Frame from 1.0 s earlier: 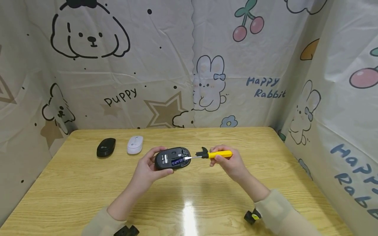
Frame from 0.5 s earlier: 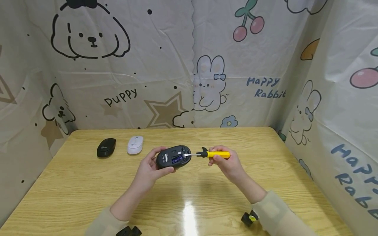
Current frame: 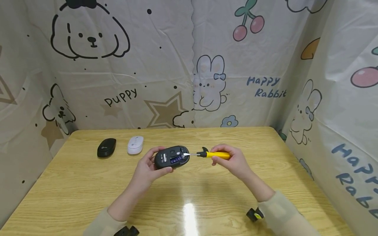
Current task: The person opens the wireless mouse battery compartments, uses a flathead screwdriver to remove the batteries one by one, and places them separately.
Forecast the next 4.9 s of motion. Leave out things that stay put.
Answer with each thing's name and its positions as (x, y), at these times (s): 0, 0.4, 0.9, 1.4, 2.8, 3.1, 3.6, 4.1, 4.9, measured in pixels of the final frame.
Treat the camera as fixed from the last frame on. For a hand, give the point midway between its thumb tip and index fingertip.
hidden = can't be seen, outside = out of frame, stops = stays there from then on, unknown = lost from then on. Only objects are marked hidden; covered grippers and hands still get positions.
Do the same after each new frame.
yellow-handled screwdriver: (207, 155) (209, 156) (209, 157) (208, 157) (207, 157) (210, 154) (218, 150) (226, 144) (233, 144)
right hand: (211, 155) (214, 156) (213, 157) (211, 157) (210, 156) (213, 154) (221, 150) (229, 144) (234, 143)

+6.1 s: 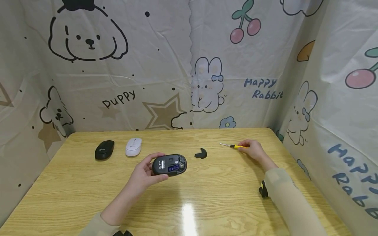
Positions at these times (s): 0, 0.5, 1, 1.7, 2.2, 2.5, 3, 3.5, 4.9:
black wireless mouse: (169, 165) (169, 165) (169, 165) (170, 165) (170, 165) (172, 165) (172, 164) hidden (177, 165)
dark blue battery: (175, 168) (174, 168) (174, 168) (175, 167) (176, 167) (177, 167) (177, 167) hidden (184, 168)
right hand: (237, 146) (236, 147) (238, 145) (236, 137) (231, 133) (227, 131) (216, 136) (204, 150) (189, 167)

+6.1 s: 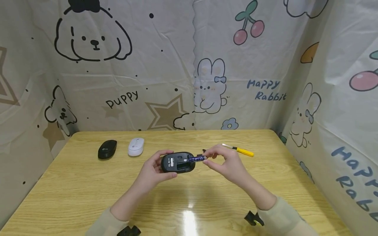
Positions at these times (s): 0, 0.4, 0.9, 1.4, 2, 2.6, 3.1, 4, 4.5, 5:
black wireless mouse: (178, 163) (177, 159) (176, 155) stops
dark blue battery: (197, 159) (207, 151) (216, 146) (221, 145) (221, 148) (219, 151) (220, 152) stops
left hand: (175, 161) (174, 158) (174, 154) (173, 151) (175, 149) (175, 151) (174, 150) (174, 151) (170, 151) (163, 147)
right hand: (203, 158) (212, 151) (220, 146) (223, 145) (223, 147) (222, 149) (223, 150) (223, 154) (223, 152) (221, 147)

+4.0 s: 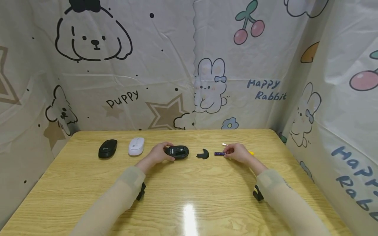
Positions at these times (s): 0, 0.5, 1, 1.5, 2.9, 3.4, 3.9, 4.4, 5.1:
left hand: (174, 151) (170, 151) (163, 147) (156, 141) (130, 138) (130, 139) (131, 144) (132, 146) (134, 146)
right hand: (223, 154) (223, 152) (221, 146) (209, 140) (154, 144) (149, 145) (145, 148) stops

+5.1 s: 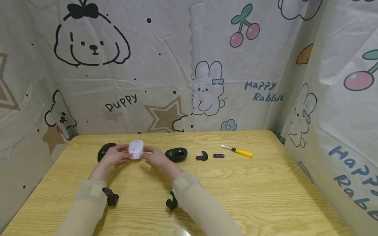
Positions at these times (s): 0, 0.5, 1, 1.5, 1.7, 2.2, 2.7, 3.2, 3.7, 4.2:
white wireless mouse: (136, 149) (139, 144) (149, 140) (162, 138) (168, 138) (182, 146) (191, 156) (192, 165) (190, 165) (187, 164)
left hand: (133, 149) (136, 144) (145, 140) (158, 138) (163, 139) (176, 148) (183, 160) (183, 167) (182, 166) (180, 164)
right hand: (142, 150) (147, 145) (157, 140) (171, 137) (177, 137) (190, 142) (197, 150) (198, 158) (197, 157) (195, 158)

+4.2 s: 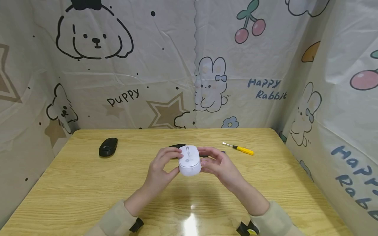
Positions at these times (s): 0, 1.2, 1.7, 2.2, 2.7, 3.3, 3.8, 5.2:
white wireless mouse: (190, 161) (190, 159) (190, 161) (188, 165) (187, 175) (187, 179) (194, 169) (191, 165)
left hand: (182, 161) (184, 161) (185, 160) (184, 160) (186, 169) (188, 172) (188, 162) (187, 164)
right hand: (198, 155) (198, 159) (198, 159) (196, 160) (194, 161) (192, 169) (201, 160) (200, 156)

